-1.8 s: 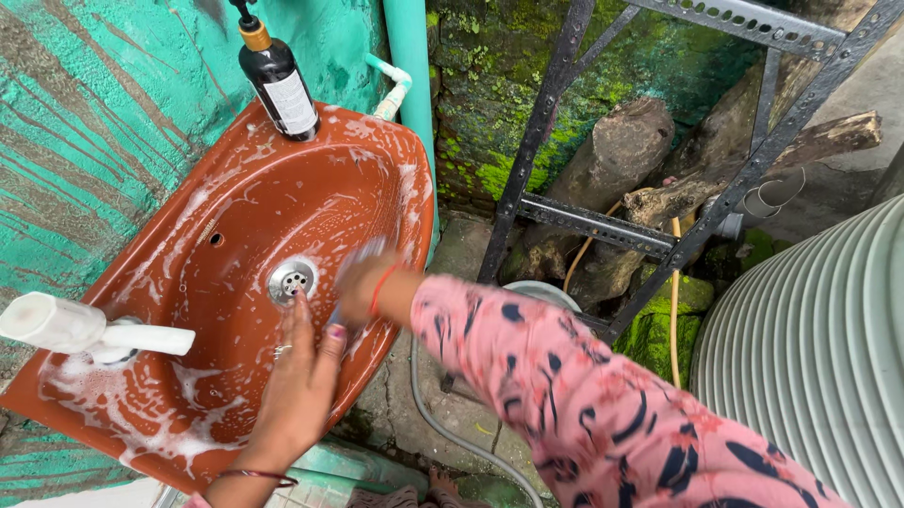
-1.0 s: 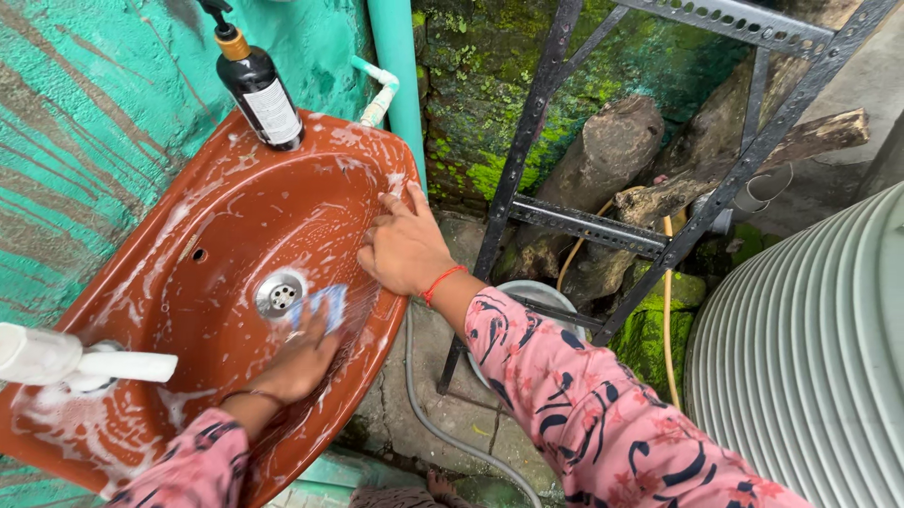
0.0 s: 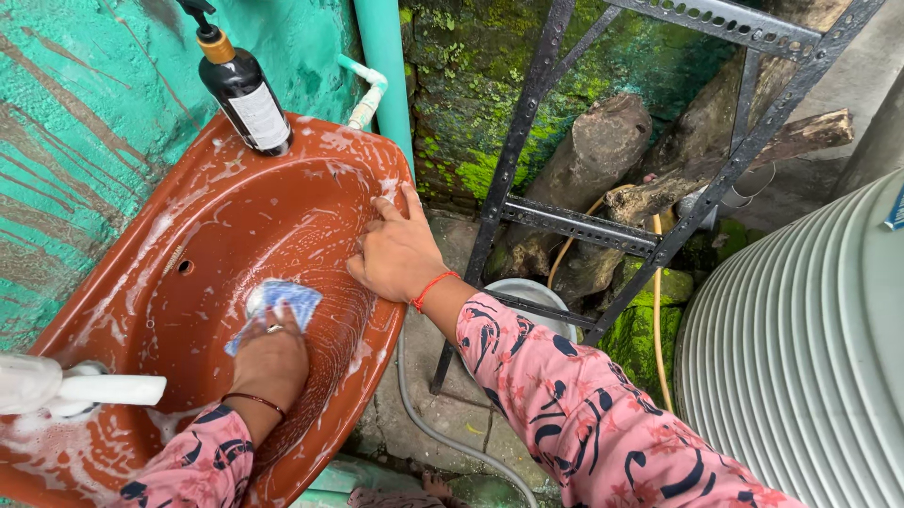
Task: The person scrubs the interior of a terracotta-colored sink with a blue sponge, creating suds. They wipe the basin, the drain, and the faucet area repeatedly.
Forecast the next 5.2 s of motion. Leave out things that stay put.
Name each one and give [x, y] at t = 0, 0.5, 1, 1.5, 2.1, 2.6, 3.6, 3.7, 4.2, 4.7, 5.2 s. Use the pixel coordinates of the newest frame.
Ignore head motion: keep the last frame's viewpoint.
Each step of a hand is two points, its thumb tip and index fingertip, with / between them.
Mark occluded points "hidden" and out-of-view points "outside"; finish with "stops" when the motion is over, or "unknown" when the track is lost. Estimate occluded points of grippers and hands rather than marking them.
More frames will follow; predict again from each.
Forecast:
blue sponge: [277, 308] [300, 322] [296, 320] [281, 330] [311, 312] [314, 316] [299, 333] [334, 281] [326, 341] hidden hidden
left hand: [291, 340]/[282, 300] [300, 342]/[295, 329] [301, 342]/[298, 345] [293, 340]/[285, 352] [307, 336]/[296, 330] [305, 350]/[296, 339] [313, 395]/[284, 413] [326, 408]/[295, 431] [338, 408]/[307, 402] [329, 408]/[244, 348] [334, 423]/[258, 365]
right hand: [353, 259]/[376, 256] [353, 262]/[373, 259] [353, 259]/[371, 257] [352, 261]/[377, 257] [350, 263]/[375, 257] [350, 261]/[376, 251] [308, 379]/[291, 368] [340, 327]/[331, 309] [334, 349]/[336, 335] [293, 429]/[300, 407] [304, 385]/[335, 360]

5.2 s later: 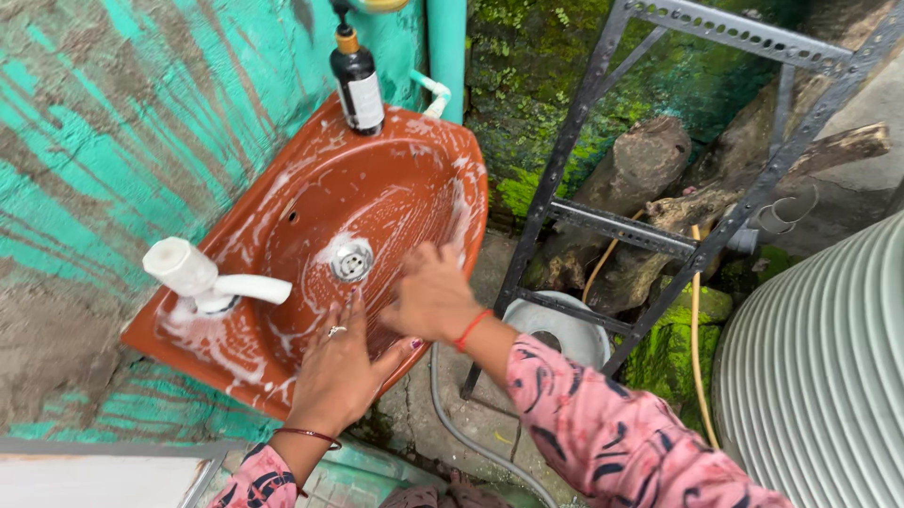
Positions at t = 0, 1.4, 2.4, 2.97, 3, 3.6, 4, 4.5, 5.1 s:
blue sponge: hidden hidden [426, 271] [446, 206] [445, 203] [417, 153] [419, 147] [421, 144] [350, 162]
left hand: [411, 345]/[351, 295] [394, 330]/[344, 290] [398, 334]/[348, 303] [401, 336]/[348, 309] [401, 337]/[348, 309] [414, 357]/[360, 305] [416, 361]/[362, 312] [414, 362]/[362, 315] [418, 368]/[367, 320]
right hand: [386, 315]/[407, 304] [394, 346]/[414, 339] [434, 280]/[437, 251] [447, 221]/[448, 181] [446, 216]/[448, 175] [431, 174]/[422, 127] [436, 165]/[426, 115] [437, 169]/[431, 118] [367, 172]/[373, 139]

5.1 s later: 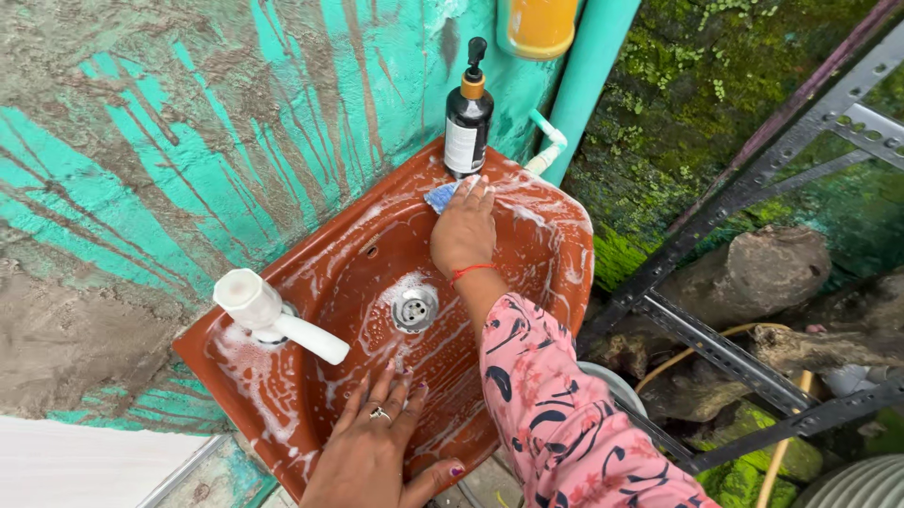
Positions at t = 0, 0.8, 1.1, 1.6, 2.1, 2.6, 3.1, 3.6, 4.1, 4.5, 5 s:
blue sponge: [444, 196] [376, 220] [399, 207] [505, 214] [495, 226] [490, 206] [535, 221] hidden hidden hidden [419, 430]
left hand: [456, 470]/[416, 386] [458, 469]/[420, 403] [456, 467]/[419, 401] [454, 462]/[415, 397] [456, 465]/[417, 400] [456, 462]/[417, 402] [455, 449]/[420, 384] [424, 428]/[412, 378] [407, 431]/[411, 373] [405, 425]/[408, 381] [407, 423]/[409, 401]
right hand: [458, 211]/[475, 178] [395, 250]/[386, 208] [417, 228]/[413, 207] [530, 225]/[507, 199] [506, 203]/[506, 194] [501, 223]/[510, 200] [541, 236]/[553, 198] [427, 401]/[458, 401] [414, 405]/[441, 410] [420, 402]/[439, 399] [411, 400]/[423, 399]

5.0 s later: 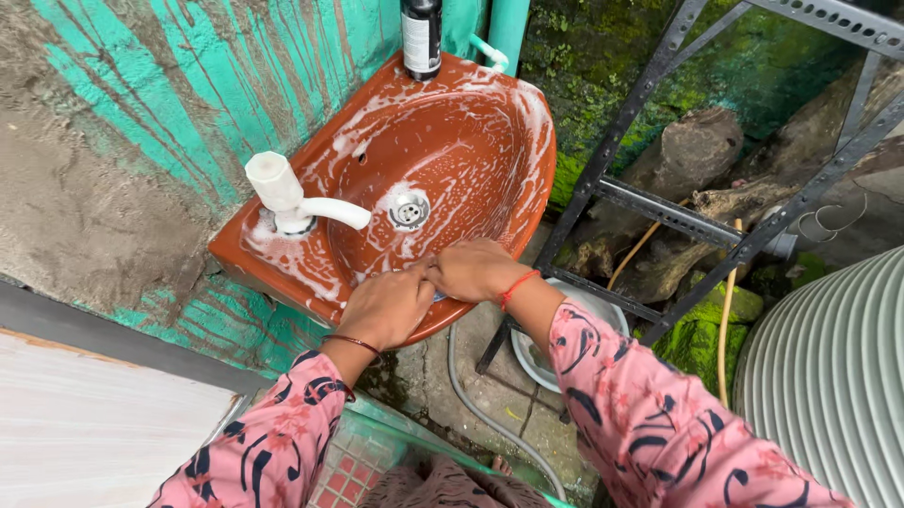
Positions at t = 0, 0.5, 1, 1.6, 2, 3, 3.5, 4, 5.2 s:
blue sponge: [438, 295] [448, 275] [421, 271] [427, 277] [424, 278] [368, 296] [340, 288] [342, 307] [339, 289]
left hand: [429, 280]/[423, 272] [446, 290]/[435, 273] [418, 281]/[414, 256] [423, 288]/[406, 300] [427, 288]/[415, 292] [351, 333]/[371, 289] [318, 324]/[337, 278] [308, 322]/[316, 274] [317, 292]/[322, 234]
right hand: [426, 268]/[435, 273] [452, 229]/[463, 245] [461, 226]/[473, 246] [457, 225]/[476, 246] [456, 226]/[473, 246] [454, 236]/[473, 254] [453, 239]/[475, 257] [454, 240]/[473, 258] [341, 306]/[358, 293]

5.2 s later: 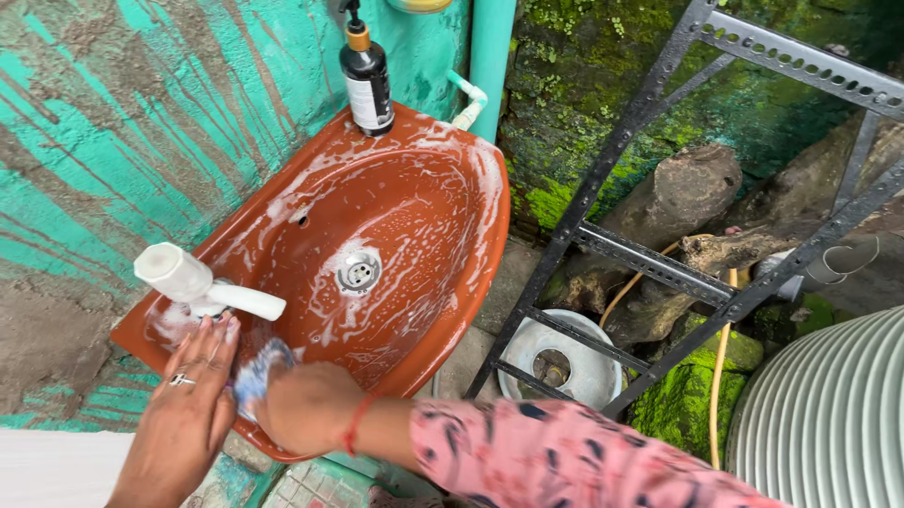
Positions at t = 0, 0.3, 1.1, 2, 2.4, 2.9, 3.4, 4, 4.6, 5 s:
blue sponge: [260, 375] [256, 351] [228, 291] [289, 234] [254, 240] [245, 249] [300, 370] [339, 353] [434, 243] [379, 359]
left hand: [225, 388]/[230, 325] [223, 390]/[228, 325] [180, 309]/[206, 279] [221, 298]/[223, 255] [227, 296]/[209, 260] [211, 270]/[209, 259] [209, 262]/[206, 256] [216, 265]/[211, 265] stops
right hand: [256, 400]/[287, 375] [246, 372]/[275, 377] [229, 311]/[244, 308] [288, 244]/[282, 236] [273, 262]/[242, 263] [280, 263]/[241, 266] [325, 373]/[295, 371] [378, 348]/[337, 359] [410, 285]/[410, 274] [365, 329]/[364, 325]

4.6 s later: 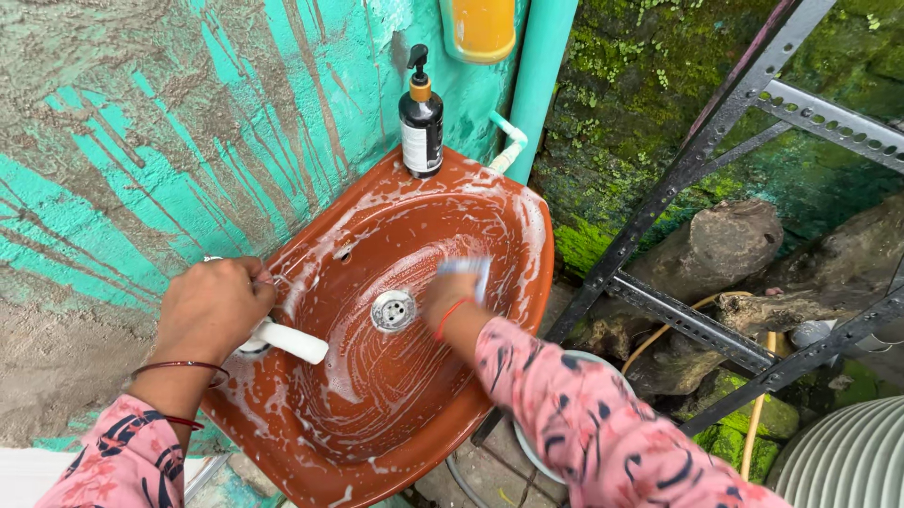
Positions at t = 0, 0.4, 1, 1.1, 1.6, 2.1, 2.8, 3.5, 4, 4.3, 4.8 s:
blue sponge: [466, 277] [404, 390] [362, 327] [347, 382] [420, 263] [341, 442] [391, 453] [485, 366] [475, 340] [333, 430] [313, 394]
right hand: [440, 317]/[440, 306] [393, 359]/[392, 354] [368, 370]/[341, 339] [372, 386]/[338, 384] [408, 292]/[420, 257] [354, 440]/[379, 427] [420, 455]/[390, 449] [499, 392]/[489, 356] [483, 347]/[490, 337] [358, 455]/[334, 435] [318, 397]/[322, 379]

